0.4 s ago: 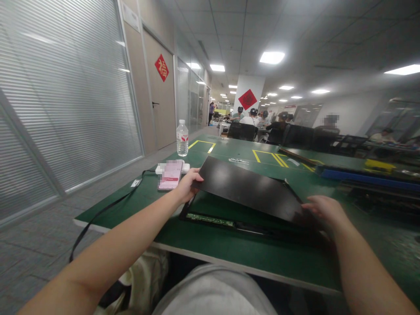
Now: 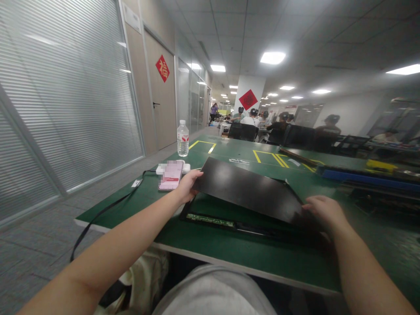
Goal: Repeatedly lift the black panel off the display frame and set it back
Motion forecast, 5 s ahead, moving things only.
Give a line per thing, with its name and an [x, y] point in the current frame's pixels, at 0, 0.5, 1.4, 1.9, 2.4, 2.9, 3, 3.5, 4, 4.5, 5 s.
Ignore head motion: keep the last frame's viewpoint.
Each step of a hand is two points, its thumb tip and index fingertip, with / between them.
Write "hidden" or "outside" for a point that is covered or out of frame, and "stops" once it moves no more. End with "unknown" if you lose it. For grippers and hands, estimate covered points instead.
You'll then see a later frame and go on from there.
left hand: [204, 175]/[204, 173] [206, 179]/[205, 176] [206, 181]/[204, 173] [206, 182]/[203, 174] [208, 181]/[206, 174] [209, 182]/[210, 172] [209, 182]/[210, 171] [208, 182]/[207, 171] [210, 183]/[211, 174] [210, 184]/[209, 175] [208, 188]/[207, 181]

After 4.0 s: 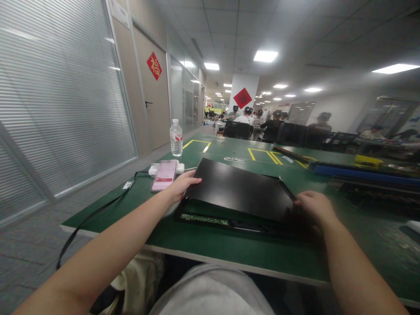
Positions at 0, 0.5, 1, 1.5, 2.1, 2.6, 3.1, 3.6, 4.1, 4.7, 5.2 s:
left hand: [204, 182]/[205, 173] [204, 183]/[203, 174] [202, 187]/[202, 180] [201, 191]/[199, 188] [201, 193]/[197, 190] [200, 193]/[196, 192] [196, 188]/[196, 191] [189, 190]/[197, 191] [201, 182]/[200, 179] [202, 181]/[204, 170] [203, 181]/[202, 172]

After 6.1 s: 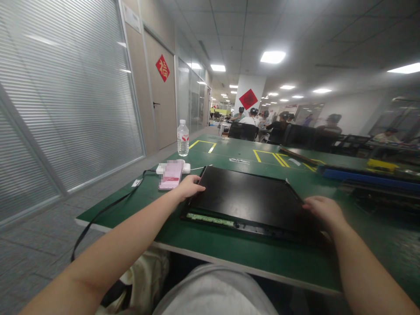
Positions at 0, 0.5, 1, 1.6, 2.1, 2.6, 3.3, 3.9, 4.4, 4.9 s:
left hand: [205, 190]/[205, 184] [205, 191]/[204, 186] [204, 191]/[202, 189] [198, 188]/[203, 189] [208, 203]/[213, 188] [205, 214]/[217, 194] [203, 215]/[218, 197] [206, 210]/[216, 194] [195, 187]/[201, 187] [194, 188]/[202, 185]
right hand: [306, 201]/[304, 203] [306, 201]/[304, 202] [306, 201]/[304, 203] [307, 201]/[303, 203] [300, 201]/[295, 198] [295, 207]/[286, 201] [294, 207]/[286, 202] [295, 204]/[286, 202] [304, 210]/[297, 205] [304, 211]/[296, 205]

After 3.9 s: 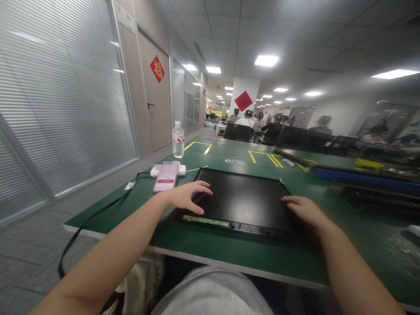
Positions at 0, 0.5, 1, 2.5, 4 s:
left hand: [201, 212]/[212, 195] [190, 188]/[197, 188] [189, 190]/[198, 187] [197, 182]/[199, 171] [204, 184]/[203, 177]
right hand: [289, 204]/[281, 201] [298, 209]/[291, 204] stops

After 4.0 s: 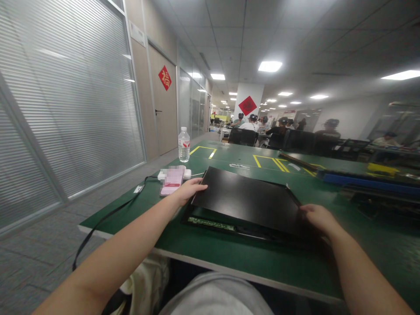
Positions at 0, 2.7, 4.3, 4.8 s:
thin black panel: [247, 198] [331, 190] [334, 197] [328, 201]
left hand: [209, 188]/[209, 181] [210, 199]/[211, 191] [209, 202]/[211, 195] [209, 202]/[211, 196]
right hand: [303, 216]/[297, 212] [350, 200]/[363, 201] [327, 202]/[335, 200] [327, 207]/[334, 203]

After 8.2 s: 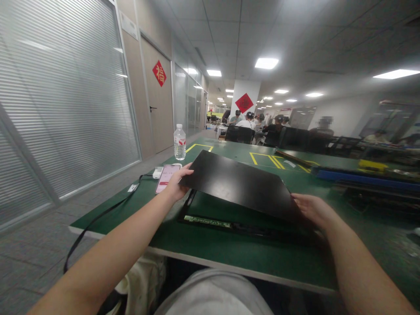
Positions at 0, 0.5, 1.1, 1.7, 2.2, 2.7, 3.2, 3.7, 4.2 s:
thin black panel: [241, 183] [242, 184] [243, 189] [245, 190] [244, 191] [245, 192] [246, 193] [245, 195] [243, 195]
left hand: [194, 173]/[200, 162] [198, 177]/[202, 166] [199, 184]/[198, 174] [200, 184]/[199, 175] [201, 185]/[199, 175] [201, 187]/[199, 178] stops
right hand: [294, 198]/[289, 194] [300, 196]/[297, 194] [300, 198]/[299, 198] [301, 199]/[300, 199] [300, 198]/[299, 199] [300, 201]/[299, 202] [300, 203]/[298, 202] stops

